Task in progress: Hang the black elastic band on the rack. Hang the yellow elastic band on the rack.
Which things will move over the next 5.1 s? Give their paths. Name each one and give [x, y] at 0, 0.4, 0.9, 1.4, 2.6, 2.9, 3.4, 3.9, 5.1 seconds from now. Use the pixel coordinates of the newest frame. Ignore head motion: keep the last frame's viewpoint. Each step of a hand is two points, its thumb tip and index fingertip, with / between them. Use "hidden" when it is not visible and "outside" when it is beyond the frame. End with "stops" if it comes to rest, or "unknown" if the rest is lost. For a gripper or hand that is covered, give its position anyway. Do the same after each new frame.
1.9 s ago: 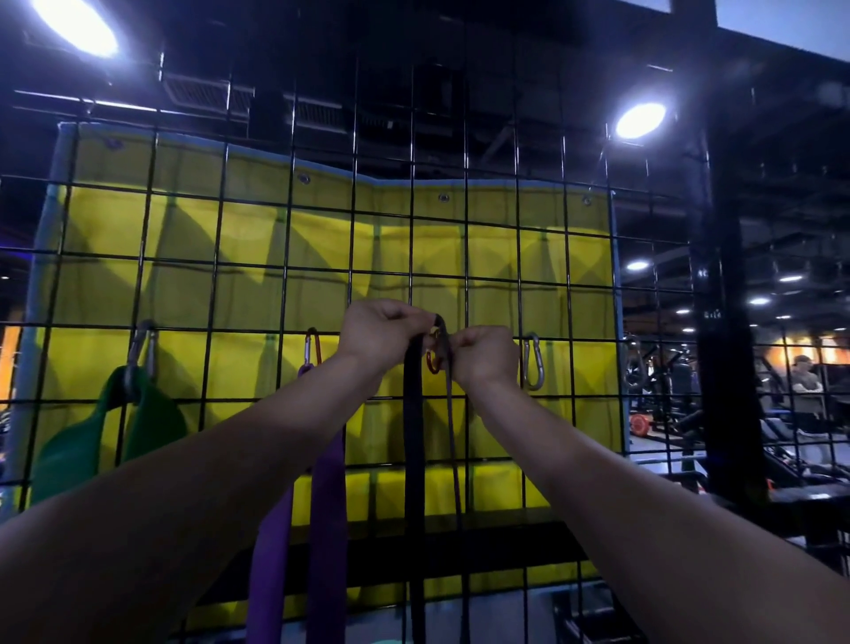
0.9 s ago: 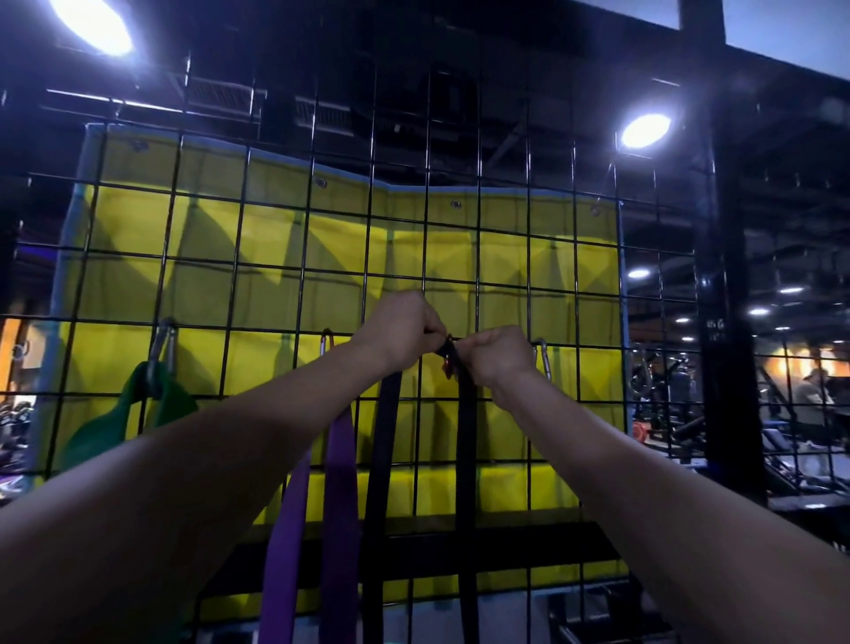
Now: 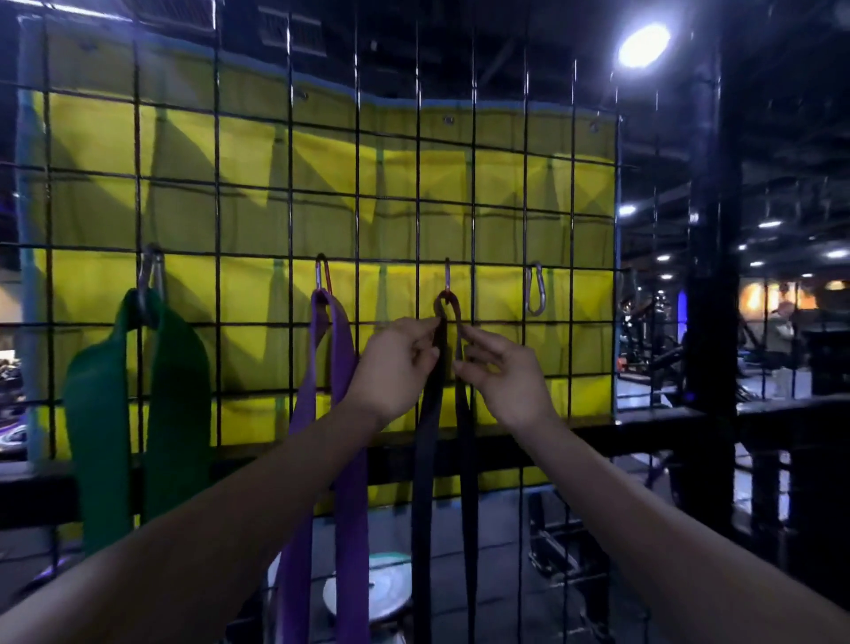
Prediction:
black elastic band: [425, 465] [463, 517] [470, 577] stops
left hand: [433, 347]/[439, 311] [461, 428]/[461, 369] [472, 561]/[476, 493] outside unknown
right hand: [456, 367]/[462, 326] [488, 409]/[476, 367] [530, 553]/[530, 503] outside unknown

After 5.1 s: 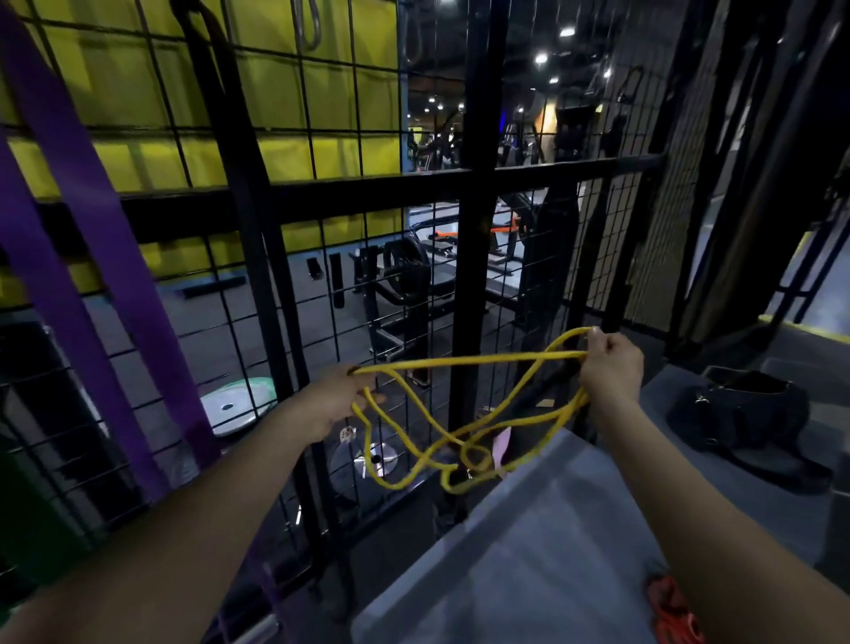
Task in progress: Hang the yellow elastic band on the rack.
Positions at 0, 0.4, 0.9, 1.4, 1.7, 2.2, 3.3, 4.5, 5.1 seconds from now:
yellow elastic band: [465, 432] [489, 427] [480, 437] [513, 522] [547, 452] [456, 355] [316, 192] [300, 180] [293, 193]
left hand: [376, 373]/[380, 381] [396, 360]/[389, 377] [394, 330]/[396, 337] [482, 337]/[484, 353] [491, 343]/[484, 335] [448, 190]/[457, 198] outside/[301, 0] outside [289, 1]/outside
right hand: [603, 326]/[587, 354] [643, 340]/[631, 370] [636, 379]/[632, 405] [524, 411]/[518, 408] [503, 341]/[511, 344] [473, 181]/[468, 188] outside/[308, 4] outside/[296, 2] outside

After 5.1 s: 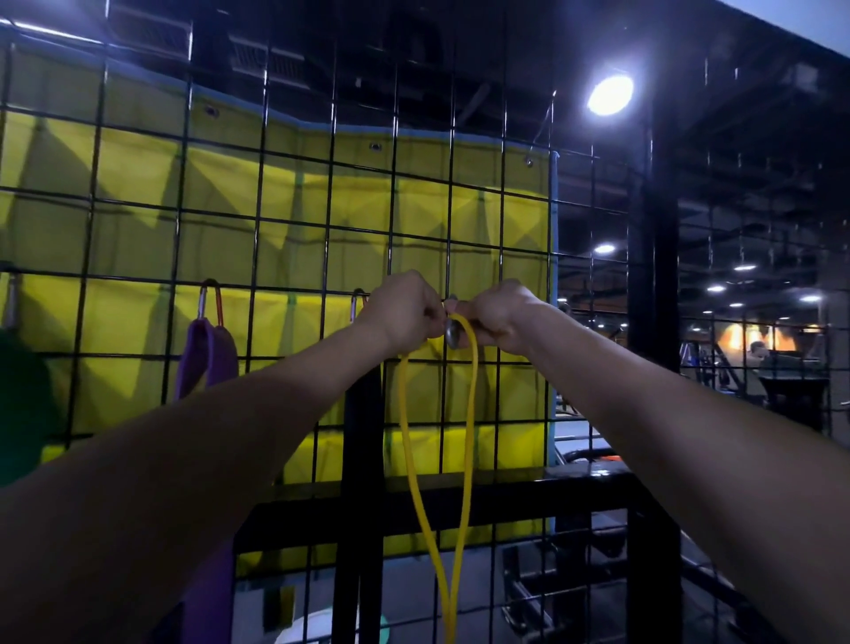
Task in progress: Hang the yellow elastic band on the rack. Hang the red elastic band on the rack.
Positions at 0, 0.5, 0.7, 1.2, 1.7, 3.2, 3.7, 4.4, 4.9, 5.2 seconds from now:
yellow elastic band: [414, 485] [419, 493] [425, 505] [475, 560] [479, 556] outside stops
left hand: [443, 323]/[444, 320] [450, 352]/[449, 354] [446, 344]/[449, 349] [447, 363]/[452, 349] [473, 379]/[483, 338] outside unknown
right hand: [443, 305]/[453, 317] [447, 309]/[455, 316] [467, 316]/[464, 323] [469, 351]/[468, 344] [490, 349]/[487, 349] outside unknown

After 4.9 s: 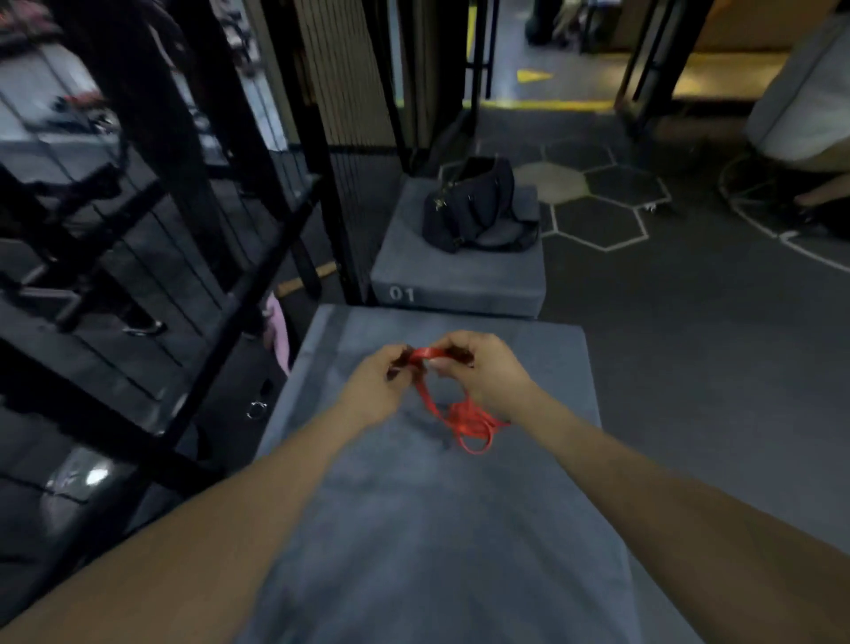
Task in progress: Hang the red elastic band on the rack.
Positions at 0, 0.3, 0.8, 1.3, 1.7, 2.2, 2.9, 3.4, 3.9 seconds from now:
red elastic band: [462, 409] [256, 546] outside hidden hidden hidden hidden hidden hidden
left hand: [408, 370]/[421, 365] [251, 268]/[259, 270] outside outside outside unknown
right hand: [429, 361]/[427, 358] [334, 342]/[336, 328] [207, 382]/[196, 368] outside unknown

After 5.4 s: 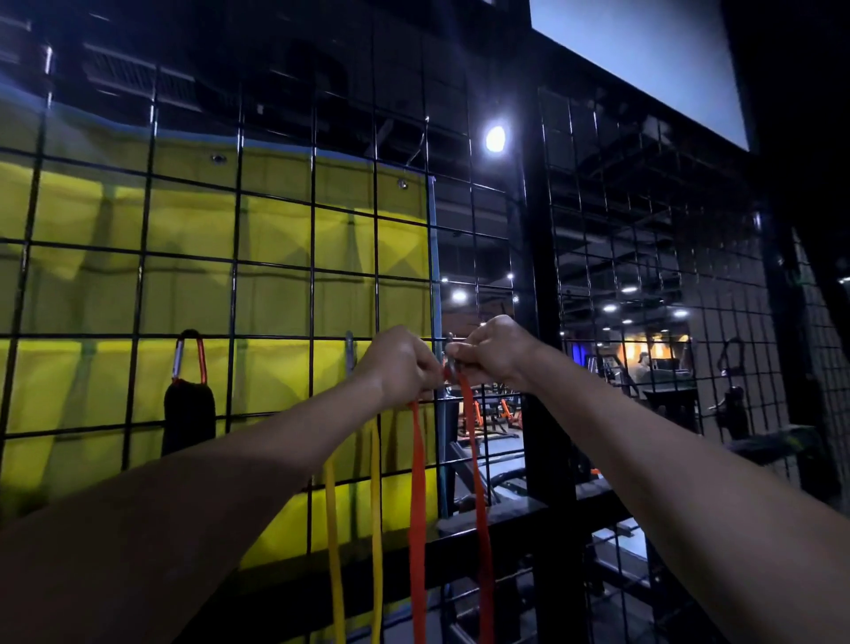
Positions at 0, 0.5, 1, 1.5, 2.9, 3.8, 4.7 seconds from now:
red elastic band: [418, 505] [431, 547] [444, 561] outside outside outside outside
left hand: [439, 375]/[441, 378] [462, 402]/[463, 395] [472, 410]/[476, 400] [484, 520]/[477, 473] outside outside outside
right hand: [446, 349]/[454, 358] [454, 369]/[451, 382] [470, 379]/[464, 383] [527, 532]/[514, 523] outside outside outside

